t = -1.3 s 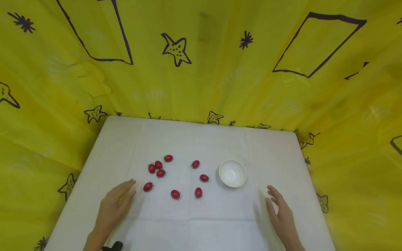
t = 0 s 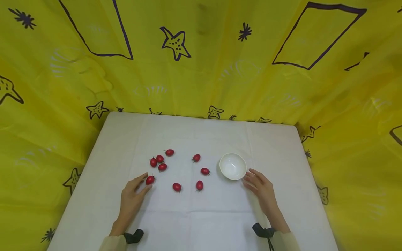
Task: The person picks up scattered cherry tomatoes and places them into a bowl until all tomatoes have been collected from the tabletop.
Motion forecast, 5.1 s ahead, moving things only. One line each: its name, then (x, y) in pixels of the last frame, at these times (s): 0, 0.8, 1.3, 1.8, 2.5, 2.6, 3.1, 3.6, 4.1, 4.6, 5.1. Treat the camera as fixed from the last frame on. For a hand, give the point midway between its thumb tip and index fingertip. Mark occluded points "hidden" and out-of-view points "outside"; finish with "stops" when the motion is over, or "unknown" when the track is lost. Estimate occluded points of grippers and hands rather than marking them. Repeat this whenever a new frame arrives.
red cherry tomato: (150, 180) (150, 180) (153, 179) (161, 174) (183, 169) (186, 169) (200, 170) (215, 168) (228, 165) (234, 168) (235, 167)
left hand: (151, 181) (154, 181) (156, 180) (166, 176) (187, 171) (190, 171) (204, 171) (220, 169) (233, 167) (239, 169) (241, 168)

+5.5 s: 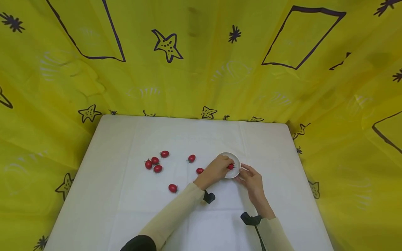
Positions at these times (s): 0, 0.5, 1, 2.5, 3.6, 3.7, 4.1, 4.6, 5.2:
red cherry tomato: (192, 158) (192, 158) (192, 158) hidden (193, 160) (193, 160) (197, 160) (203, 161) (216, 160)
left hand: (234, 167) (234, 168) (232, 167) (203, 159) (197, 159) (198, 159) (202, 160) (210, 161) (224, 161)

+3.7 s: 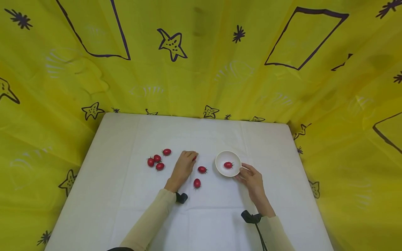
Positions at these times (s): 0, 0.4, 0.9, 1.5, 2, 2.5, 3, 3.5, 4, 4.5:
red cherry tomato: (195, 158) (199, 158) (205, 159) (219, 158) (229, 161) (233, 165) (234, 169) (233, 169) (232, 169) (229, 169)
left hand: (199, 157) (204, 159) (212, 160) (226, 160) (237, 162) (240, 166) (239, 171) (238, 171) (237, 171) (235, 167)

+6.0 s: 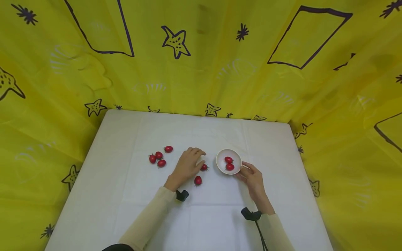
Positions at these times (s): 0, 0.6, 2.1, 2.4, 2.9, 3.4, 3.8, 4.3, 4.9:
red cherry tomato: (168, 149) hidden (170, 149) (174, 151) (184, 153) (194, 155) (200, 154) (210, 157) (221, 161)
left hand: (208, 159) (190, 152) (175, 150) (180, 152) (190, 155) (199, 156) (206, 155) (216, 158) (227, 163)

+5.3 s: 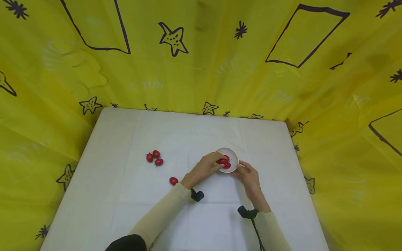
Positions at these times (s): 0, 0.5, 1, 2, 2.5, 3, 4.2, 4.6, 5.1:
left hand: (228, 164) (231, 162) (229, 161) (228, 162) (223, 163) (213, 164) (205, 166) (206, 165) (209, 164)

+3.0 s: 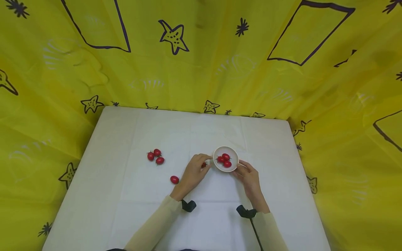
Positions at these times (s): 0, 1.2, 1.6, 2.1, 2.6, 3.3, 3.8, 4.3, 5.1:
red cherry tomato: (203, 165) (201, 164) (202, 162) (205, 161) (211, 159) (218, 159) (222, 159) (225, 162) (225, 165)
left hand: (214, 163) (206, 165) (207, 164) (210, 163) (216, 161) (223, 160) (227, 161) (230, 163) (231, 166)

